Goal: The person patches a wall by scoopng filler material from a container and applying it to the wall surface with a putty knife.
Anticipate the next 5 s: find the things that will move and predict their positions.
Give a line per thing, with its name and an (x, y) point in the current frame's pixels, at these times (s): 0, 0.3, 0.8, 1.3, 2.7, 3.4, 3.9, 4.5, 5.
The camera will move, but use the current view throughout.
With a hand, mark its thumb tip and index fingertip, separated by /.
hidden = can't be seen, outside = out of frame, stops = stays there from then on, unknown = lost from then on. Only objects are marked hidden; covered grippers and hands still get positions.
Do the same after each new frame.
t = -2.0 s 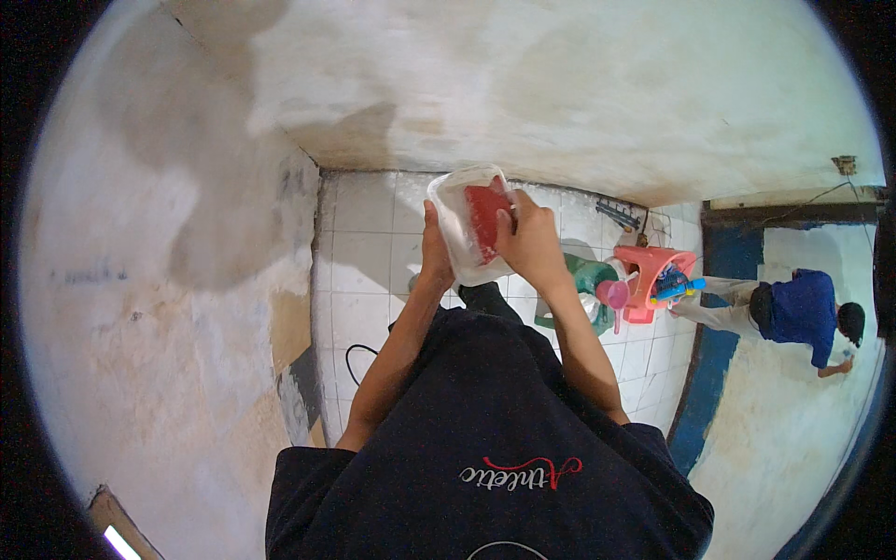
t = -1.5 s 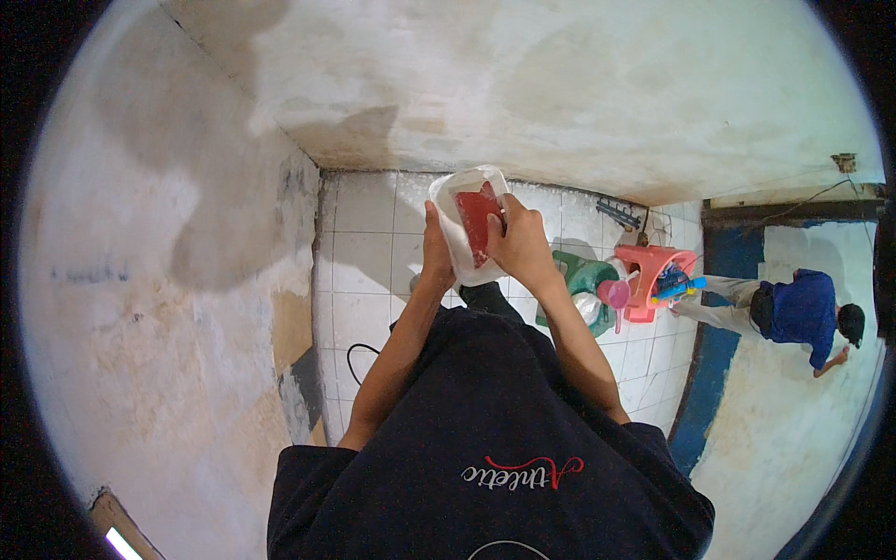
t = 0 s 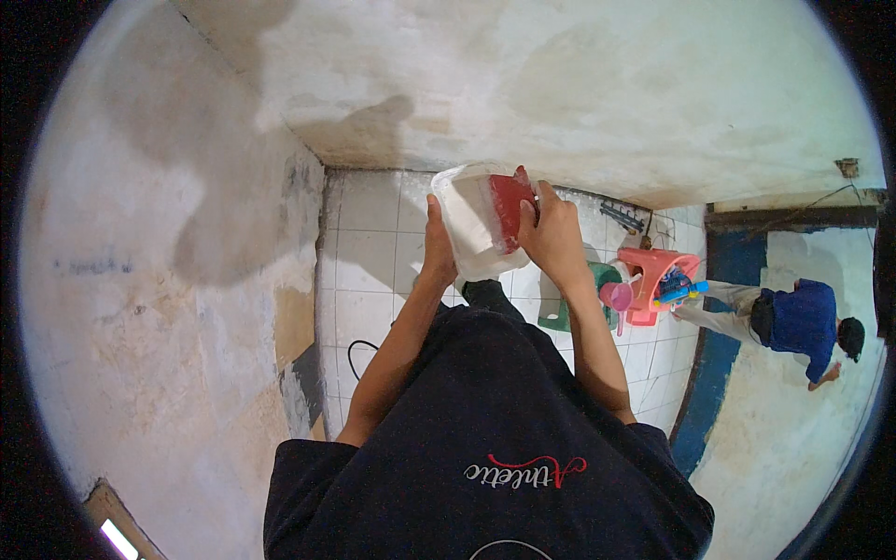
red putty knife: (510, 209) (491, 218) (500, 215) (505, 209) (491, 214) (489, 214) (480, 218) (483, 213) (488, 208)
right hand: (527, 205)/(531, 195) (508, 212)/(512, 205) (518, 211)/(523, 207) (522, 204)/(527, 199) (509, 209)/(513, 201) (508, 209)/(512, 202) (498, 212)/(503, 206) stops

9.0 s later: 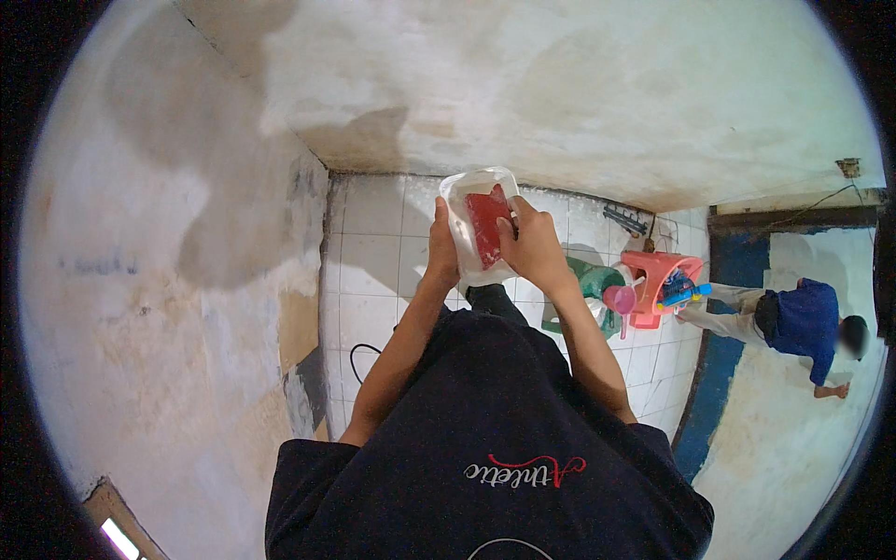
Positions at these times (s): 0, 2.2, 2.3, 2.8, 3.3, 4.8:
white plastic filler container: (480, 225) (479, 229) (479, 227) (479, 229) (480, 226) (477, 172)
red putty knife: (487, 223) (485, 227) (496, 221) (497, 219) (498, 215) (499, 136)
left hand: (437, 199)/(473, 195) (434, 202)/(470, 199) (432, 202)/(469, 198) (430, 203)/(468, 199) (428, 201)/(467, 197) (433, 164)/(466, 150)
right hand: (503, 219)/(507, 212) (510, 218)/(515, 214) (512, 216)/(519, 213) (513, 214)/(519, 209) (513, 211)/(519, 206) (514, 166)/(513, 145)

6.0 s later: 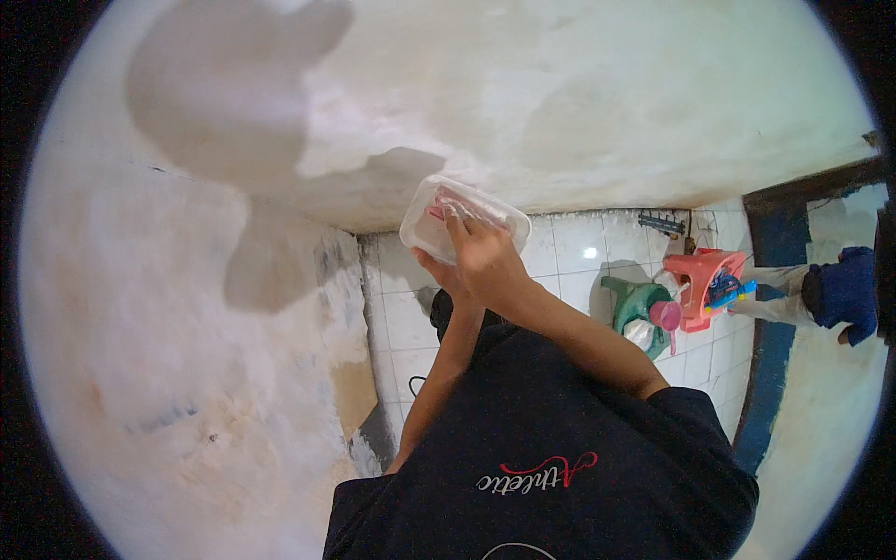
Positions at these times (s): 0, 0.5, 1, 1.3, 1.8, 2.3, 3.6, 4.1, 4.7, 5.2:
white plastic filler container: (463, 224) (457, 218) (447, 217) (462, 219) (485, 223) (483, 221) (478, 220) stops
red putty knife: (456, 211) (453, 219) (468, 201) (480, 206) (491, 209) (485, 194) (486, 207) (477, 197) (481, 204) (479, 213)
left hand: (419, 249)/(445, 215) (416, 245)/(442, 213) (401, 238)/(425, 204) (415, 230)/(441, 201) (432, 222)/(462, 204) (428, 220)/(457, 202) (427, 221)/(454, 200) (420, 221)/(452, 198) (427, 226)/(454, 205) (424, 227)/(451, 206)
right hand: (429, 248)/(448, 208) (419, 251)/(439, 219) (479, 207)/(472, 172) (495, 195)/(493, 187) (511, 200)/(505, 195) (508, 181)/(505, 171) (502, 194)/(501, 190) (498, 187)/(495, 177) (499, 193)/(499, 190) (494, 203)/(496, 200)

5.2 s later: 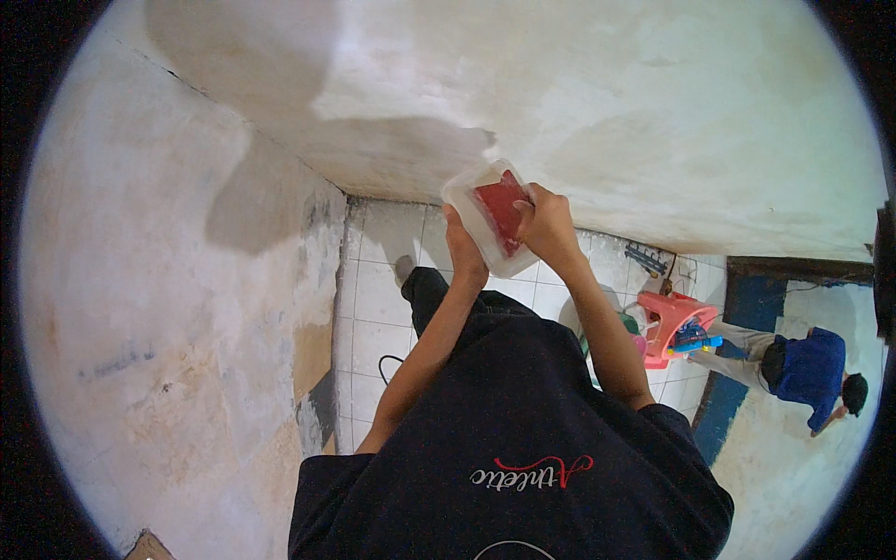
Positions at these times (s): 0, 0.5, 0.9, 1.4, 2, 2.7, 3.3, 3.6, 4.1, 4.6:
white plastic filler container: (491, 217) (502, 218) (511, 215) (506, 221) (524, 216) (538, 226) (519, 235) (504, 230) (513, 231) (497, 227)
red putty knife: (503, 209) (528, 208) (543, 215) (551, 234) (574, 234) (727, 134) (716, 197) (696, 136) (703, 171) (707, 200)
left hand: (442, 208)/(471, 193) (451, 204)/(475, 191) (462, 199)/(488, 189) (466, 203)/(494, 192) (489, 193)/(509, 188) (496, 199)/(523, 190) (480, 209)/(509, 198) (462, 208)/(489, 197) (473, 206)/(503, 197) (456, 201)/(486, 193)
right hand: (521, 203)/(523, 201) (556, 200)/(554, 194) (568, 211)/(562, 212) (572, 253)/(563, 241) (584, 257)/(582, 237) (761, 145)/(743, 136) (735, 204)/(719, 190) (730, 148)/(714, 139) (852, 172)/(835, 149) (723, 207)/(711, 195)

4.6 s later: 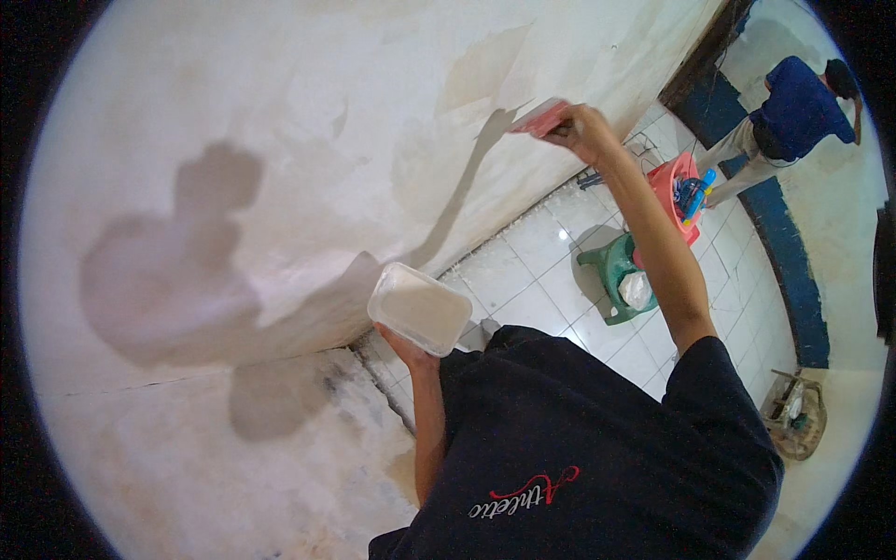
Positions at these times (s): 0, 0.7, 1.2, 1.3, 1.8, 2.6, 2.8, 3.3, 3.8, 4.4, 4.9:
white plastic filler container: (420, 308) (416, 315) (411, 318) (415, 314) (413, 315) (411, 327) (404, 363) (402, 440) (393, 470) (368, 449) (341, 443)
red putty knife: (542, 120) (587, 52) (619, 5) outside (566, 81) (604, 88) (465, 278) (387, 462) (386, 487) (360, 453) (329, 441)
left hand: (374, 321)/(393, 293) (372, 329)/(387, 298) (371, 331)/(384, 302) (373, 329)/(389, 300) (369, 331)/(386, 300) (368, 343)/(388, 304) (363, 388)/(377, 349) (373, 469)/(380, 433) (369, 496)/(370, 460) (349, 475)/(352, 443) (328, 473)/(329, 441)
right hand: (559, 109)/(542, 111) outside (609, 19)/(610, 14) (565, 7)/outside (581, 87)/(573, 84) (649, 90)/(638, 78) (494, 263)/(486, 249) (383, 457)/(376, 445) (380, 482)/(374, 474) (351, 439)/(345, 436) (320, 428)/(320, 422)

